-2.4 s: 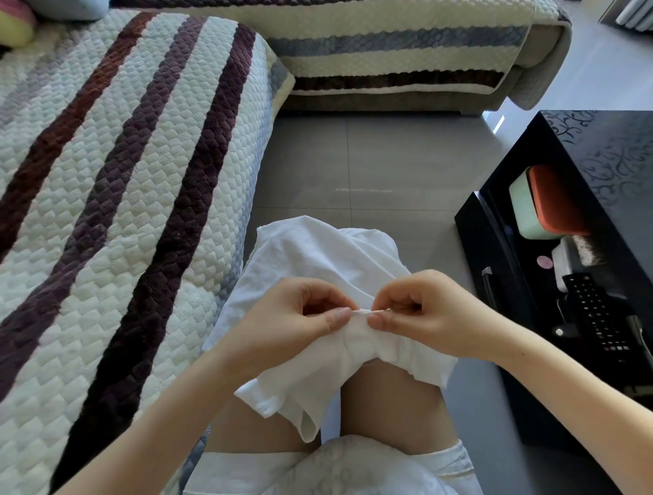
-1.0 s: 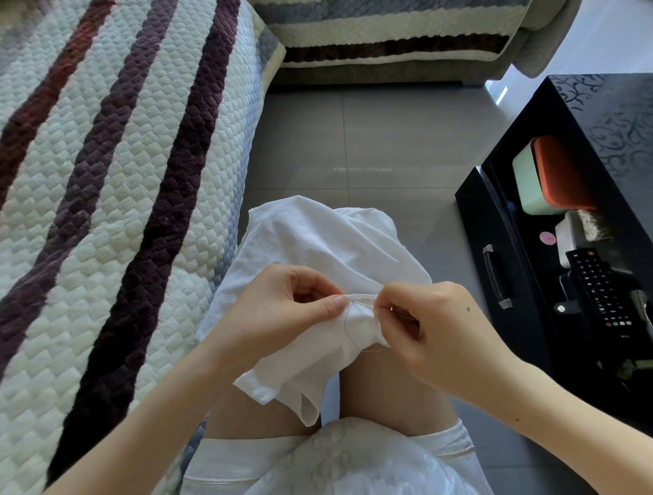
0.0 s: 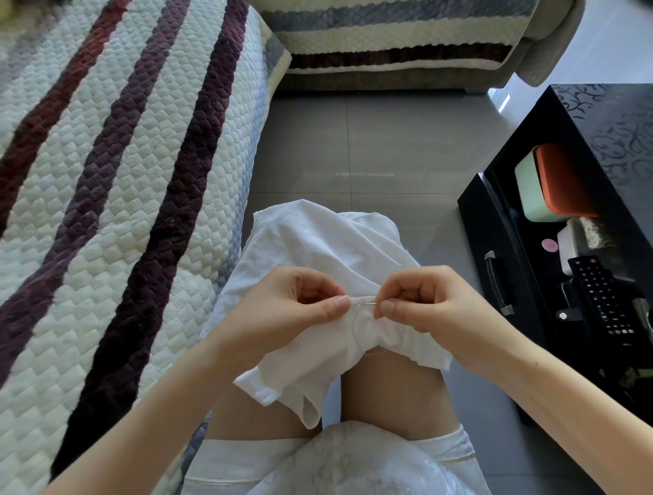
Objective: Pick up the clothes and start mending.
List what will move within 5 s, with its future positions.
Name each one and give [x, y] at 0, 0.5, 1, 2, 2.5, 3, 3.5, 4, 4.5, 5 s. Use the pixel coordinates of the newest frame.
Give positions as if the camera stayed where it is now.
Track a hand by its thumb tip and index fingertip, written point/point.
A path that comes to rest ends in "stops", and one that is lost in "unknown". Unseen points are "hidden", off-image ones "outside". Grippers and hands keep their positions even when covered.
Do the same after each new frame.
white garment: [329, 288] [330, 287] [330, 287] [340, 298] [341, 295] [341, 295] [343, 292] [343, 295] [337, 294] [329, 293]
sewing needle with white thread: [369, 303] [369, 307] [365, 290] [557, 172] [384, 282] [553, 118] [392, 259] [482, 162] [433, 260] [406, 289]
left hand: [355, 300]/[353, 307] [366, 308]/[372, 318] [370, 292]/[377, 303] [334, 299]/[343, 305] [337, 295]/[345, 301] [338, 295]/[345, 300] [341, 294]/[351, 300] [345, 293]/[353, 301] [348, 299]/[364, 305] [347, 304]/[350, 312]
right hand: [382, 308]/[375, 320] [367, 316]/[369, 325] [384, 291]/[375, 290] [562, 174]/[553, 177] [372, 290]/[368, 288] [540, 92]/[537, 105] [373, 275]/[356, 259] [474, 138]/[477, 156] [399, 276]/[480, 279] [377, 297]/[387, 309]

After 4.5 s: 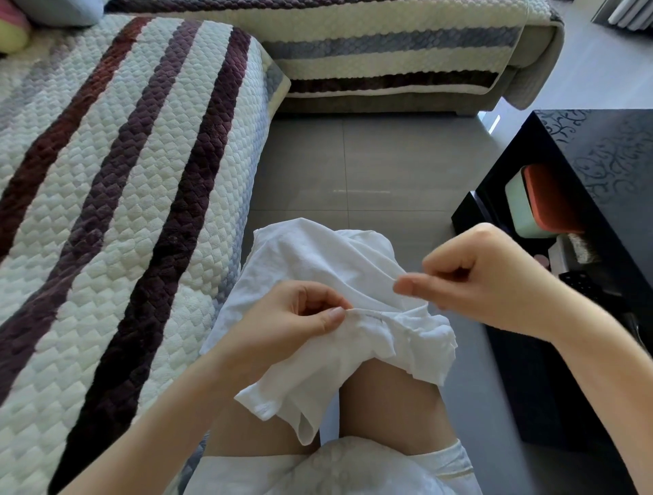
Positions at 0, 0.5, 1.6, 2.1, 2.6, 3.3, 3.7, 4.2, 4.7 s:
sewing needle with white thread: [423, 276] [401, 304] [374, 317] [370, 320] [364, 319] [362, 316] [367, 312] [354, 317] [401, 278]
left hand: [346, 314]/[361, 318] [345, 319]/[348, 326] [344, 314]/[352, 318] [345, 315]/[351, 319] [345, 316]/[349, 322] [345, 316]/[351, 321] [350, 312]/[356, 319] [362, 314]/[371, 319] [344, 307]/[351, 315]
right hand: [392, 291]/[467, 294] [373, 311]/[383, 323] [395, 325]/[389, 331] [391, 324]/[383, 334] [385, 323]/[374, 330] [376, 318]/[369, 328] [378, 315]/[379, 320] [361, 305]/[356, 307] [405, 246]/[400, 261]

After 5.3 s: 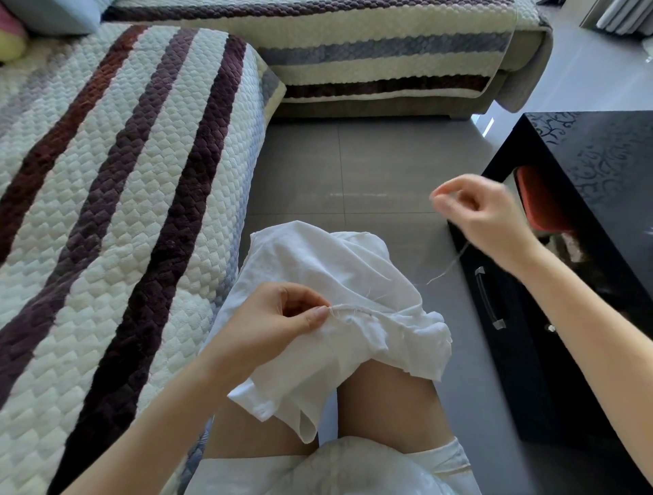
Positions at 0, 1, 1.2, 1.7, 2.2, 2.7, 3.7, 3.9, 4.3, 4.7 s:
white garment: [333, 310] [335, 307] [336, 307] [337, 307] [336, 307] [332, 305] [322, 300] stops
sewing needle with white thread: [441, 199] [474, 184] [453, 210] [402, 263] [487, 173] [422, 272] [361, 311] [358, 312] [356, 313] [351, 316]
left hand: [328, 310]/[336, 313] [330, 306]/[338, 310] [331, 308]/[340, 310] [334, 309]/[343, 313] [336, 305]/[343, 311] [345, 310]/[357, 314] [340, 305]/[345, 314] [339, 306]/[344, 313] [339, 308]/[343, 315] [343, 315]/[349, 319]
right hand: [433, 199]/[432, 201] [481, 165]/[474, 172] [439, 216]/[445, 184] [379, 277]/[384, 283] [514, 151]/[520, 161] [393, 275]/[375, 250] [379, 315]/[374, 327] [376, 314]/[373, 328] [375, 314]/[375, 330] [365, 313]/[370, 330]

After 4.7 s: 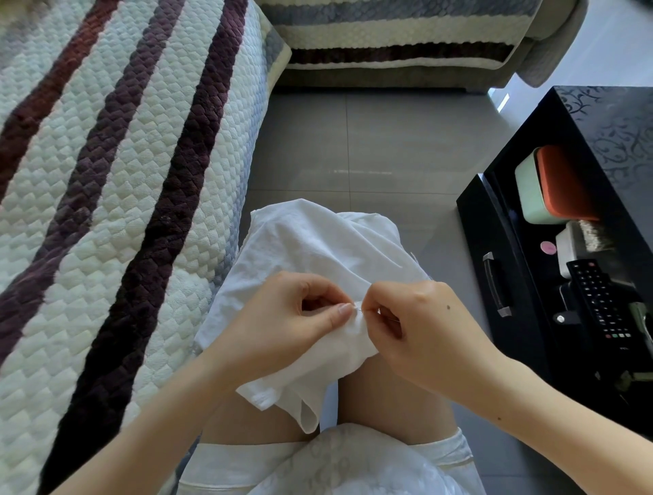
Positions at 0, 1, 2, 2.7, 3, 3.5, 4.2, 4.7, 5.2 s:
white garment: [326, 290] [326, 293] [331, 297] [344, 300] [345, 301] [341, 300] stops
sewing needle with white thread: [360, 308] [367, 303] [366, 305] [493, 205] [528, 197] [400, 272] [465, 193] [378, 281] [491, 248]
left hand: [352, 306]/[358, 311] [356, 301]/[359, 310] [375, 300]/[383, 307] [338, 286]/[344, 294] [328, 288]/[336, 295] [334, 287]/[341, 294] [324, 283]/[333, 289] [334, 285]/[341, 292] [334, 281]/[340, 289]
right hand: [376, 306]/[380, 324] [376, 311]/[373, 318] [372, 292]/[367, 292] [468, 208]/[482, 213] [525, 201]/[523, 203] [386, 285]/[389, 293] [460, 202]/[472, 169] [369, 289]/[366, 290] [500, 240]/[467, 263]

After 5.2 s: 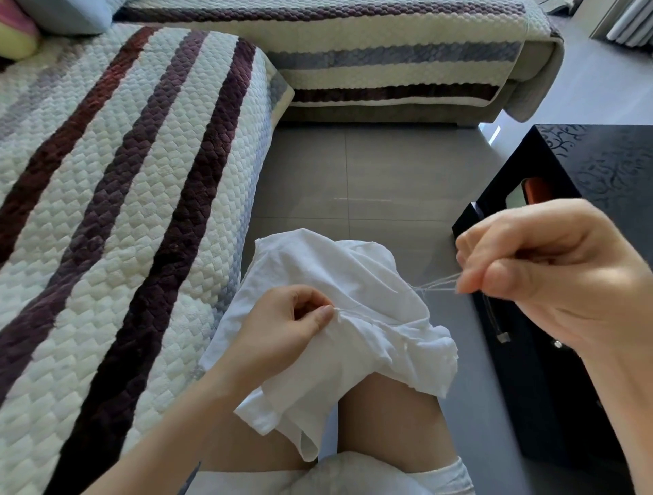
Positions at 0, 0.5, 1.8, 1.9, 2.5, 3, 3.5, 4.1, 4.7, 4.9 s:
sewing needle with white thread: [461, 278] [424, 322] [367, 327] [367, 328] [364, 330] [362, 328] [365, 328] [362, 328] [353, 328] [350, 333]
left hand: [332, 306]/[338, 313] [353, 320]/[358, 326] [346, 319]/[351, 326] [345, 320]/[350, 327] [344, 324]/[351, 329] [350, 323]/[355, 328] [349, 322]/[352, 327] [355, 323]/[361, 333] [365, 319]/[373, 331] [370, 319]/[379, 326]
right hand: [465, 271]/[444, 290] [375, 362]/[417, 343] [383, 336]/[382, 350] [382, 335]/[381, 350] [380, 337]/[378, 352] [379, 332]/[375, 350] [370, 329]/[370, 342] [372, 332]/[368, 338] [372, 319]/[370, 321] [359, 315]/[355, 315]

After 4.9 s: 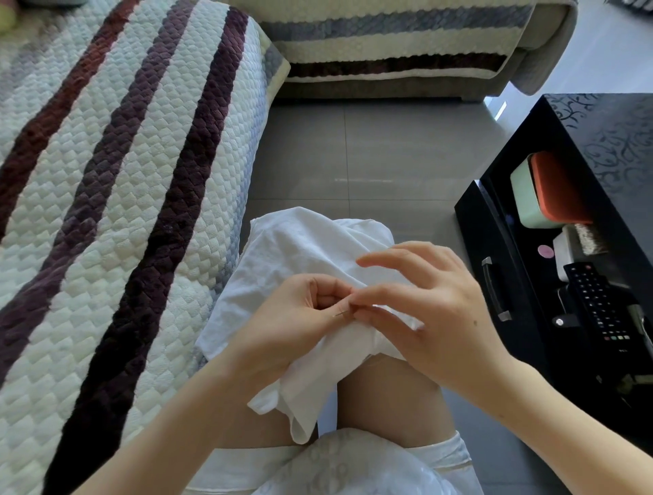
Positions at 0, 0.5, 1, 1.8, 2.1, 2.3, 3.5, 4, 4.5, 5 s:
sewing needle with white thread: [347, 311] [375, 321] [513, 204] [557, 148] [457, 210] [418, 212] [411, 279] [431, 294] [434, 313] [416, 303]
left hand: [367, 297]/[377, 304] [348, 296]/[355, 306] [313, 291]/[317, 300] [312, 281]/[317, 290] [312, 282]/[318, 288] [312, 283]/[318, 292] [337, 286]/[342, 293] [339, 313]/[331, 312] [363, 311]/[348, 321] [356, 289]/[358, 298]
right hand: [355, 293]/[352, 292] [397, 267]/[391, 280] [505, 201]/[505, 204] [606, 71]/[605, 85] [453, 226]/[469, 193] [443, 232]/[403, 200] [361, 267]/[378, 273] [376, 289]/[394, 302] [385, 326]/[399, 346] [373, 309]/[385, 329]

